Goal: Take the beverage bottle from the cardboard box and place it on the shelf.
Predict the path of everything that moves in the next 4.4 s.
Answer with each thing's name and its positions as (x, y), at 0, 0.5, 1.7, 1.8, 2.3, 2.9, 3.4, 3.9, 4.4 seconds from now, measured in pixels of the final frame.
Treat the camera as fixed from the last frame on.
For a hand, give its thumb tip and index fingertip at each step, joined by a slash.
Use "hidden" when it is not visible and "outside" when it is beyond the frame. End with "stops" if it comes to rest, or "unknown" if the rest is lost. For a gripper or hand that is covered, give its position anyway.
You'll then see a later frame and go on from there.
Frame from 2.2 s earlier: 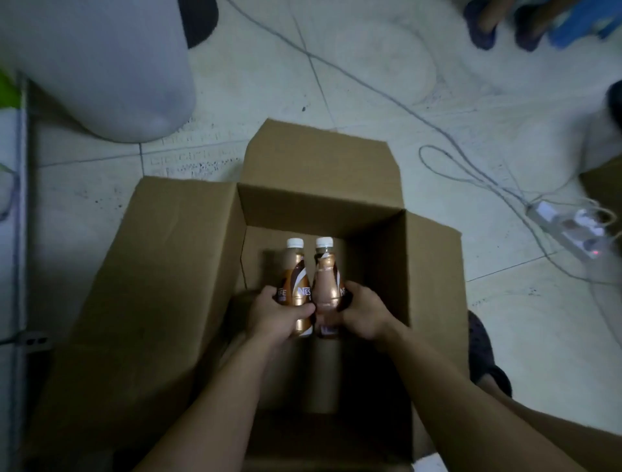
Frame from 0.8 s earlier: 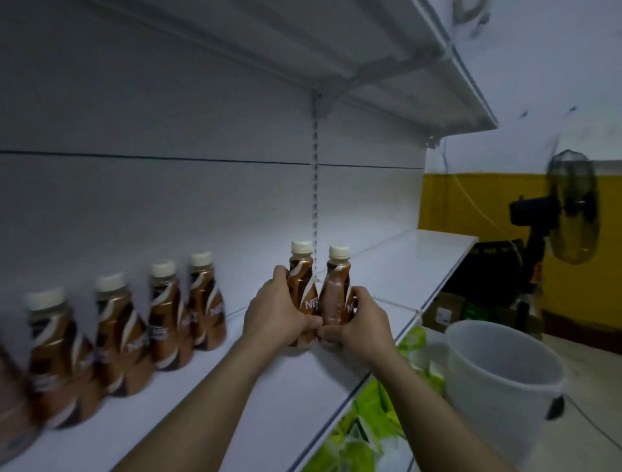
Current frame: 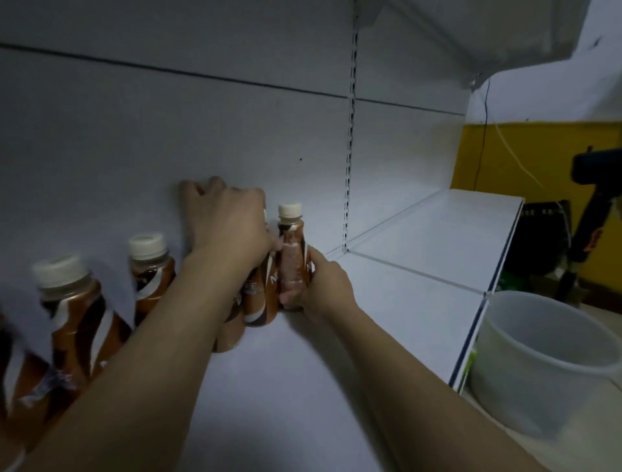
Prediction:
brown Nescafe coffee bottle: (260, 282) (258, 281) (243, 273) stops
left hand: (278, 232)/(256, 212) (254, 221)/(246, 197) outside outside outside outside outside outside outside
right hand: (283, 299)/(297, 254) (292, 287)/(296, 242) (175, 403)/(221, 226) (117, 455)/(159, 276) outside outside outside outside outside

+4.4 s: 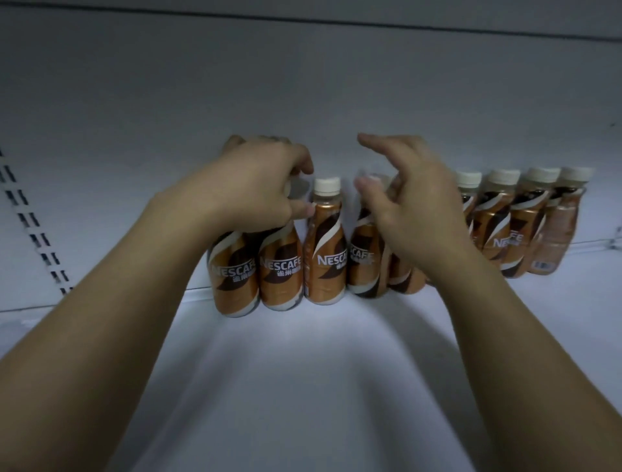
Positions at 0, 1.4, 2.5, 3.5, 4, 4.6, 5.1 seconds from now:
brown Nescafe coffee bottle: (368, 248) (378, 245) (371, 243) (387, 223) stops
brown Nescafe coffee bottle: (406, 271) (412, 236) (409, 235) (410, 251) stops
brown Nescafe coffee bottle: (466, 204) (466, 204) (466, 204) (458, 236) (467, 237) stops
left hand: (318, 205)/(314, 167) (399, 204)/(390, 180) (398, 200)/(372, 174) (476, 185)/(490, 159) (497, 188)/(487, 170) (493, 184)/(470, 164) (474, 205)/(459, 171)
right hand: (358, 175)/(364, 126) (407, 190)/(426, 161) (413, 185)/(419, 159) (500, 173)/(512, 158) (503, 180)/(509, 164) (492, 174)/(506, 169) (494, 177)/(510, 165)

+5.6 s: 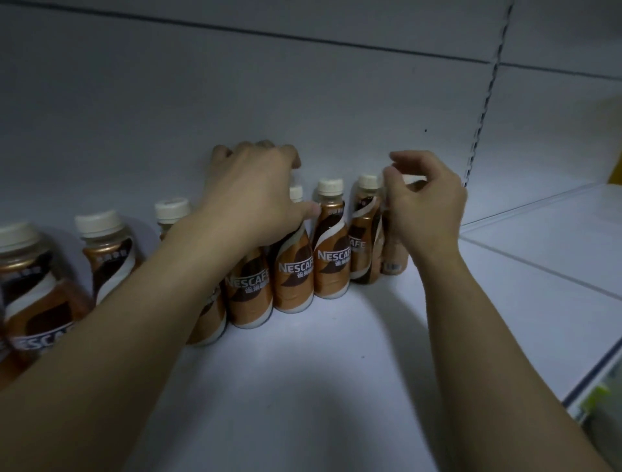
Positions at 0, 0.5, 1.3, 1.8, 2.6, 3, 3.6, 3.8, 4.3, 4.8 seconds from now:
brown Nescafe coffee bottle: (365, 232) (365, 232) (368, 242) (372, 238) (369, 238) (370, 236) (368, 237) (368, 237) (371, 234) (380, 235)
brown Nescafe coffee bottle: (394, 248) (394, 248) (397, 223) (399, 225) (396, 225) (396, 225) (394, 224) (394, 224) (397, 225) (392, 220)
brown Nescafe coffee bottle: (331, 240) (331, 248) (332, 258) stops
left hand: (327, 202)/(300, 156) (334, 186)/(332, 174) (387, 193)/(378, 167) (383, 192)/(387, 169) (386, 195)/(374, 168) (383, 201)/(373, 165) (375, 194)/(359, 173) (376, 195)/(359, 175) (375, 200)/(363, 170) (375, 212)/(374, 159)
right hand: (392, 165)/(392, 151) (399, 173)/(404, 159) (401, 187)/(413, 166) (392, 198)/(403, 179) (395, 208)/(397, 185) (386, 210)/(396, 185) (397, 219)/(394, 200) (393, 219)/(398, 199) (384, 217)/(401, 192) (362, 238)/(396, 188)

